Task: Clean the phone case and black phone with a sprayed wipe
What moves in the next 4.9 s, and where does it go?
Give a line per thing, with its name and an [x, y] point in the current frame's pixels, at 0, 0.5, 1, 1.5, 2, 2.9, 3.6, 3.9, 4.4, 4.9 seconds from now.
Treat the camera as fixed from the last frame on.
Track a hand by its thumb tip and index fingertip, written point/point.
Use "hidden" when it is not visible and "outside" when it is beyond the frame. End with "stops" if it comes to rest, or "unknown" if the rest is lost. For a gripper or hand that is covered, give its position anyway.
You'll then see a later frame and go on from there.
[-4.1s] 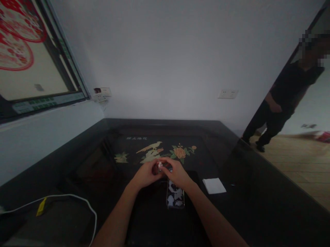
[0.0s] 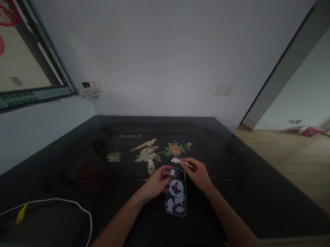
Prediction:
clear patterned phone case: [176, 192] [176, 183] [176, 184] [175, 186] [174, 184] [173, 183] [159, 187] [165, 189] [164, 191] [166, 187]
white folded wipe: [180, 162] [173, 188] [182, 181] [175, 170] [179, 217] [170, 187] [189, 186] [186, 171] [162, 180] [163, 209]
left hand: [173, 178]/[173, 170] [170, 173]/[169, 165] [171, 173]/[170, 165] [171, 174]/[170, 166] [169, 172]/[168, 165] [169, 174]/[168, 165] [166, 162]/[176, 171] [165, 161]/[177, 172] [163, 159]/[178, 169] [162, 159]/[179, 168]
right hand: [182, 165]/[180, 162] [185, 195]/[171, 189] [189, 185]/[182, 179] [181, 179]/[172, 172] [186, 218]/[173, 213] [178, 196]/[166, 188] [192, 186]/[187, 184] [191, 173]/[185, 168] [171, 191]/[159, 185] [176, 210]/[164, 205]

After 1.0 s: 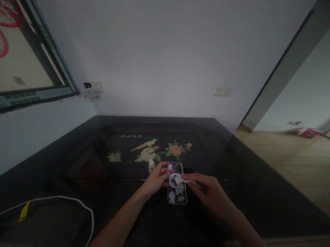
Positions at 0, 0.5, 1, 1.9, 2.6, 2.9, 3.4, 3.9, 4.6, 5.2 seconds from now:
clear patterned phone case: [176, 184] [176, 185] [174, 183] [174, 182] [160, 187] [166, 188] [165, 190] [166, 187] stops
white folded wipe: [183, 180] [176, 169] [180, 215] [171, 186] [190, 185] [187, 170] [163, 179] [165, 207] [169, 179] [170, 238]
left hand: [172, 173]/[170, 165] [172, 173]/[171, 166] [169, 172]/[169, 165] [169, 173]/[168, 165] [167, 162]/[176, 171] [166, 161]/[178, 172] [164, 159]/[179, 169] stops
right hand: [190, 184]/[182, 179] [182, 179]/[173, 171] [187, 217]/[174, 212] [178, 195]/[166, 187] [192, 186]/[187, 183] [191, 172]/[186, 168] [172, 190]/[160, 184] [177, 209]/[165, 204] [176, 189]/[165, 183] [177, 233]/[167, 233]

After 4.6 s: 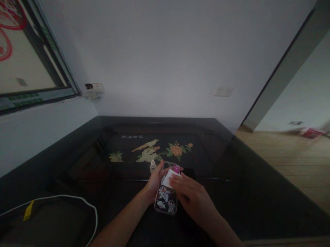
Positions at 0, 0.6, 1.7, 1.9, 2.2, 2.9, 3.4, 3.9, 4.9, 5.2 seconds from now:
clear patterned phone case: [167, 190] [168, 188] [174, 196] [172, 195] [171, 195] [175, 197] [169, 199] stops
white folded wipe: [171, 179] [173, 238] [198, 161] [197, 162] [196, 162] [198, 161] stops
black smartphone: [190, 174] [190, 174] [190, 174] [190, 174] [190, 174] [190, 174] [190, 174] [205, 193] [203, 188] [194, 181]
left hand: [165, 160]/[181, 169] [165, 160]/[181, 170] [180, 172]/[169, 167] [178, 172]/[168, 169] [176, 171]/[166, 168] [179, 171]/[170, 167] [192, 177]/[181, 171] [197, 181]/[183, 171] [197, 174]/[188, 170] [191, 168]/[183, 163]
right hand: [178, 190]/[166, 184] [179, 233]/[170, 233] [201, 160]/[198, 157] [200, 160]/[197, 158] [199, 161]/[197, 159] [200, 160]/[198, 158] stops

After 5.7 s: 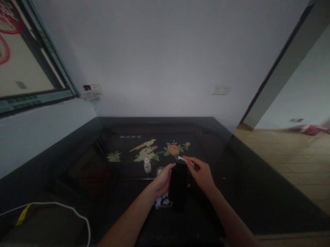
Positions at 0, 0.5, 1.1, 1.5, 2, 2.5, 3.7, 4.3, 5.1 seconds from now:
white folded wipe: [185, 160] [173, 193] [178, 158] [172, 163] [174, 219] [189, 191] [169, 183] [186, 163] [172, 229]
black smartphone: [178, 185] [175, 180] [176, 180] [175, 180] [171, 177] [166, 182] [171, 181] stops
left hand: [176, 165]/[186, 168] [170, 159]/[181, 163] [170, 158]/[181, 163] [169, 158]/[181, 162] [174, 161]/[174, 164] [175, 161]/[175, 168] [168, 159]/[185, 167] [169, 159]/[187, 170] [166, 159]/[180, 168]
right hand: [188, 162]/[184, 159] [180, 202]/[169, 198] [183, 161]/[177, 157] [177, 168]/[171, 163] [185, 222]/[174, 219] [194, 192]/[188, 189] [177, 192]/[168, 188] [191, 167]/[186, 163] [185, 244]/[175, 240]

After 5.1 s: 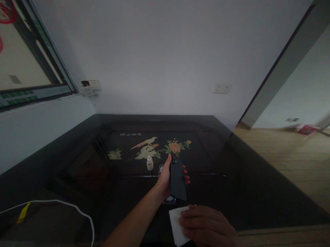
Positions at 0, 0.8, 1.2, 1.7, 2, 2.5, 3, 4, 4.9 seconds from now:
white folded wipe: [180, 225] [186, 215] [181, 209] [184, 209] [187, 219] [200, 182] [198, 177] [205, 179] [205, 179]
left hand: [170, 156]/[184, 166] [172, 156]/[183, 169] [174, 157]/[184, 170] [173, 156]/[183, 170] [173, 156]/[182, 168] [180, 156]/[178, 164] [187, 164]/[179, 164] [188, 171]/[177, 161] [190, 171]/[176, 159]
right hand: [193, 239]/[184, 236] [197, 228]/[189, 226] [193, 225]/[183, 224] [192, 224]/[183, 222] [198, 227]/[190, 227] [208, 188]/[202, 185] [204, 187]/[196, 181] [187, 183]/[181, 173] [182, 180]/[179, 176]

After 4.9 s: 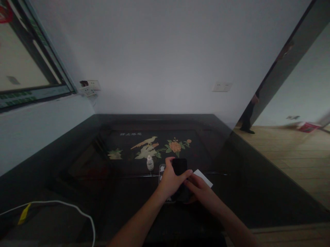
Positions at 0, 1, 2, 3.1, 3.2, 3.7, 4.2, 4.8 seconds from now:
clear patterned phone case: [162, 175] [169, 180] [171, 177] [177, 179] [178, 179] [179, 179] [183, 172] [179, 167]
black smartphone: [180, 182] [182, 178] [179, 178] [178, 179] [179, 179] [179, 179] [184, 172] [179, 167]
left hand: [190, 170]/[176, 159] [165, 171]/[164, 174] [173, 168]/[173, 169] [172, 166]/[174, 168] [173, 166]/[174, 169] [173, 167]/[175, 169] [182, 190]/[183, 183] [178, 182]/[177, 180]
right hand: [182, 179]/[179, 175] [185, 173]/[180, 174] [181, 173]/[180, 164] [183, 170]/[178, 171] [183, 171]/[178, 173] [184, 172]/[178, 175] [189, 166]/[185, 170] [185, 177]/[180, 167]

